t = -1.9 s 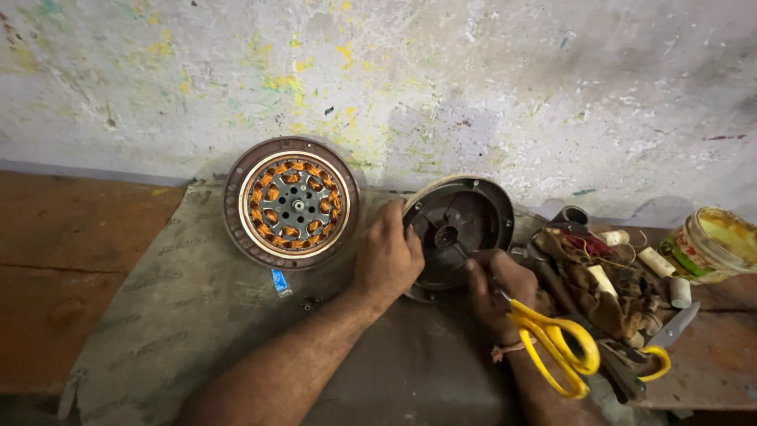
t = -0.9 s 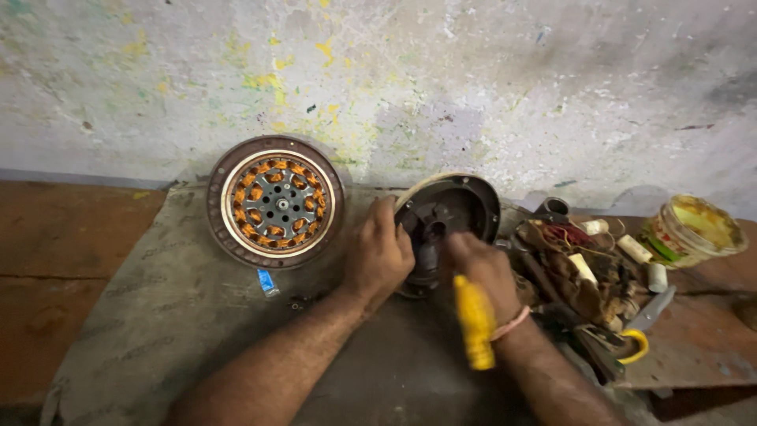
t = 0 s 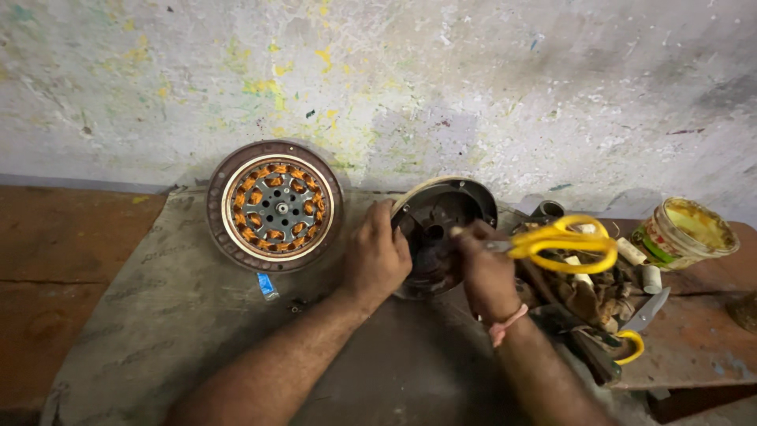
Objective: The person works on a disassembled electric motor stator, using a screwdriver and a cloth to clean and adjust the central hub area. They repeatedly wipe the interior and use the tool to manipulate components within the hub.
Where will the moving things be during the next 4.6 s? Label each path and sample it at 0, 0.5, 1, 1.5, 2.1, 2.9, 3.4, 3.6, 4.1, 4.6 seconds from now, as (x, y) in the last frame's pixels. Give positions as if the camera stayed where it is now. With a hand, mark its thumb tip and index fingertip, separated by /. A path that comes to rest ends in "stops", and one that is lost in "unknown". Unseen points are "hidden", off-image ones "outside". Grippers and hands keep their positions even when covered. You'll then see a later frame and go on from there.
dark round motor cover: (441, 237) (442, 236) (440, 236) (442, 239) (441, 233) (423, 256) stops
yellow-handled scissors: (535, 244) (463, 276) (530, 249) (529, 268) (436, 330) (576, 274) (577, 270) (579, 269) (589, 276) (589, 275)
left hand: (399, 232)/(389, 200) (398, 228)/(392, 197) (398, 231)/(389, 201) (400, 230)/(393, 198) (401, 231)/(393, 196) (389, 235)/(372, 194) (489, 230)/(467, 238) (496, 220)/(482, 236) (492, 202)/(489, 195) (477, 203)/(479, 188)
right hand: (457, 233)/(455, 242) (443, 253)/(450, 253) (450, 233)/(452, 240) (462, 223)/(460, 233) (437, 284)/(435, 265) (519, 241)/(501, 243) (540, 236)/(513, 237) (548, 233)/(523, 233) (557, 233)/(535, 231) (548, 233)/(533, 230)

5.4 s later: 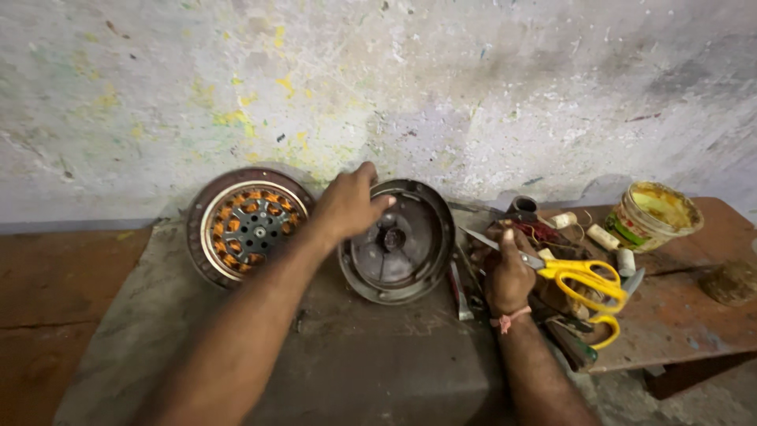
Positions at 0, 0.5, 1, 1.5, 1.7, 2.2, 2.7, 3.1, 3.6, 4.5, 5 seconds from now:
yellow-handled scissors: (551, 269) (478, 308) (436, 310) (433, 307) (466, 274) (464, 285) (471, 259) (449, 299) (453, 295) (486, 258) (484, 256)
left hand: (391, 204)/(373, 188) (357, 224)/(348, 207) (358, 229)/(348, 207) (358, 233)/(350, 210) (359, 234)/(348, 210) (360, 237)/(350, 217) (360, 234)/(353, 211) stops
right hand: (509, 233)/(490, 235) (414, 273)/(417, 261) (399, 265)/(398, 254) (400, 267)/(398, 257) (402, 261)/(407, 255) (404, 257)/(410, 254) (403, 256)/(405, 253) (402, 260)/(403, 251) (401, 256)/(406, 251) (414, 247)/(417, 255) (413, 245)/(417, 254)

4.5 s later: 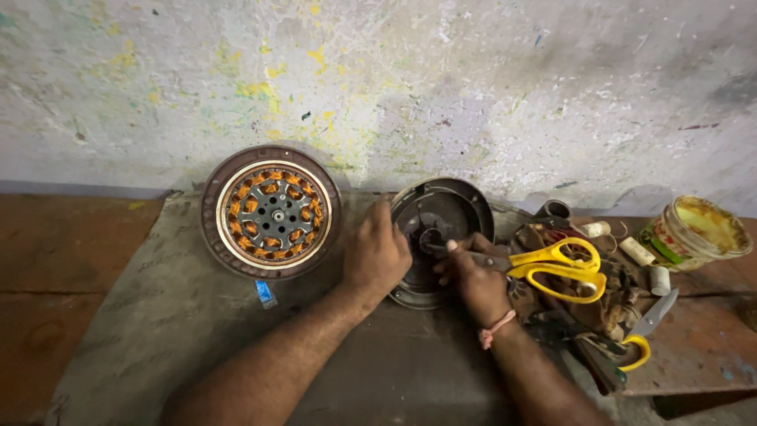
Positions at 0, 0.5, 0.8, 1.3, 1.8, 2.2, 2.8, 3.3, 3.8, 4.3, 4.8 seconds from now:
dark round motor cover: (435, 243) (434, 242) (433, 241) (438, 242) (438, 244) (419, 244) (416, 239) (424, 245) (417, 242) (423, 223) (440, 220)
yellow-handled scissors: (526, 264) (525, 261) (513, 275) (467, 307) (527, 252) (579, 274) (551, 256) (547, 271) (554, 277) (499, 278) (520, 295)
left hand: (395, 227)/(386, 194) (396, 228)/(388, 195) (395, 228)/(386, 200) (396, 230)/(390, 195) (395, 229)/(388, 197) (385, 230)/(358, 194) (462, 255)/(442, 259) (406, 219)/(405, 181) (395, 203)/(383, 184) (446, 196)/(431, 156) (492, 170)/(477, 179)
right hand: (447, 244)/(449, 253) (448, 242)/(450, 252) (441, 246)/(450, 250) (433, 262)/(434, 255) (456, 235)/(454, 249) (524, 227)/(496, 232) (504, 247)/(475, 250) (499, 226)/(502, 226) (522, 232)/(530, 204) (537, 230)/(549, 207) (455, 246)/(454, 226)

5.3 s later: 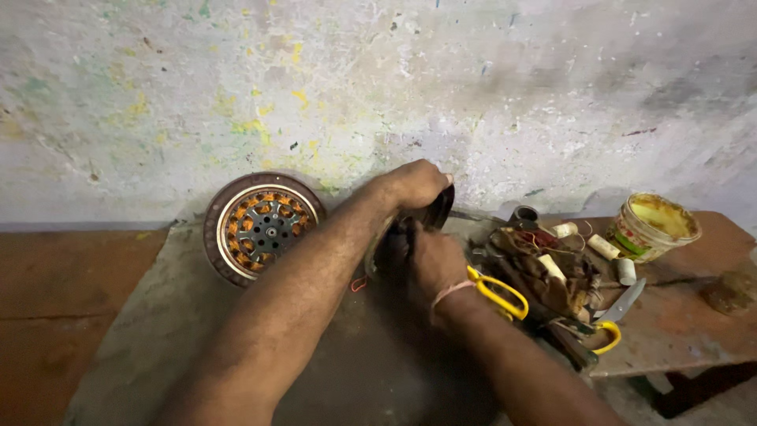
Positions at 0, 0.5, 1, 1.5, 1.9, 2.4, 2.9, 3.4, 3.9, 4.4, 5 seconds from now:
yellow-handled scissors: (479, 280) (496, 263) (498, 248) (503, 273) (495, 265) (494, 253) (497, 254) (495, 273) (478, 284) (479, 284) (485, 296)
right hand: (423, 245)/(424, 227) (424, 241)/(426, 216) (424, 238)/(419, 215) (440, 241)/(429, 224) (424, 246)/(415, 229) (423, 241)/(415, 220) (425, 240)/(417, 226) (432, 237)/(427, 226) (411, 251)/(413, 231) (409, 242)/(412, 228) (404, 242)/(406, 225)

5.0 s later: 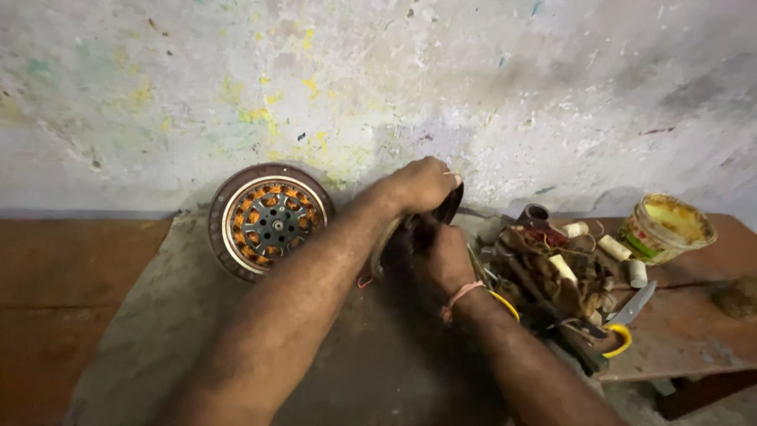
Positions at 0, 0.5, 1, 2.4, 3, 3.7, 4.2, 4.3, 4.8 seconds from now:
dark round motor cover: (416, 226) (416, 225) (412, 230) (413, 227) (409, 220) (423, 229) (398, 213) (400, 219) (398, 225)
yellow-handled scissors: (494, 296) (489, 291) (485, 287) (498, 289) (544, 305) (542, 309) (542, 303) (542, 305) (535, 315)
left hand: (459, 177)/(448, 187) (458, 179)/(446, 186) (452, 182)/(442, 191) (450, 182)/(442, 186) (400, 195)/(406, 181) (397, 219)/(421, 200) (365, 211)/(359, 201) (367, 213)/(360, 202) (366, 219)/(347, 205)
right hand: (412, 237)/(415, 219) (419, 226)/(419, 217) (420, 242)/(415, 225) (407, 237)/(408, 226) (472, 262)/(479, 263) (474, 258)/(481, 258) (475, 254)/(481, 252) (474, 254)/(479, 253) (465, 243)/(470, 244)

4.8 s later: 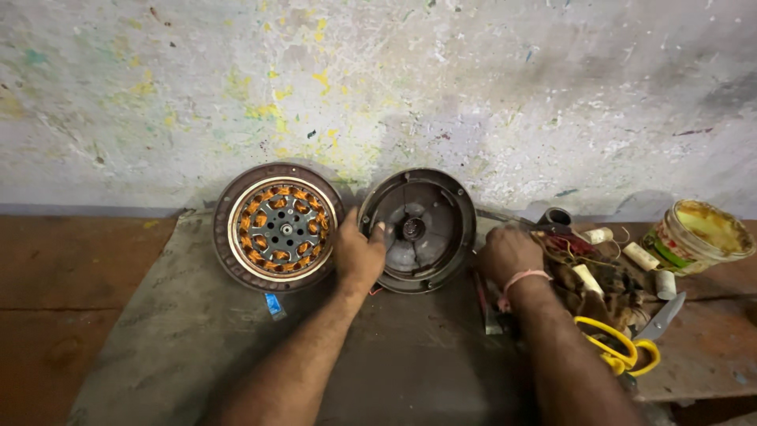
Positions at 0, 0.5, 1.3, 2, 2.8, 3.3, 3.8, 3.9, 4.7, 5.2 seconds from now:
dark round motor cover: (415, 230) (414, 237) (422, 248) (428, 246) (428, 248) (429, 249) (426, 248) (427, 253) (423, 249) (422, 249)
screwdriver: hidden (532, 210) (462, 260) (468, 248) (466, 262) (469, 259) (462, 261) (466, 265) (461, 256) (459, 260)
left hand: (382, 224)/(362, 208) (381, 224)/(353, 209) (385, 235)/(367, 220) (389, 238)/(370, 223) (388, 240)/(372, 225) (388, 240)/(371, 223) (389, 240)/(371, 226) (388, 242)/(374, 228) (385, 241)/(364, 225) (384, 241)/(358, 224)
right hand: (485, 250)/(490, 249) (524, 208)/(542, 202) (443, 264)/(446, 254) (439, 246)/(448, 250) (439, 255)/(448, 258) (440, 254)/(449, 258) (438, 258)/(451, 263) (438, 258)/(450, 263) (437, 251)/(447, 256) (431, 261)/(439, 259)

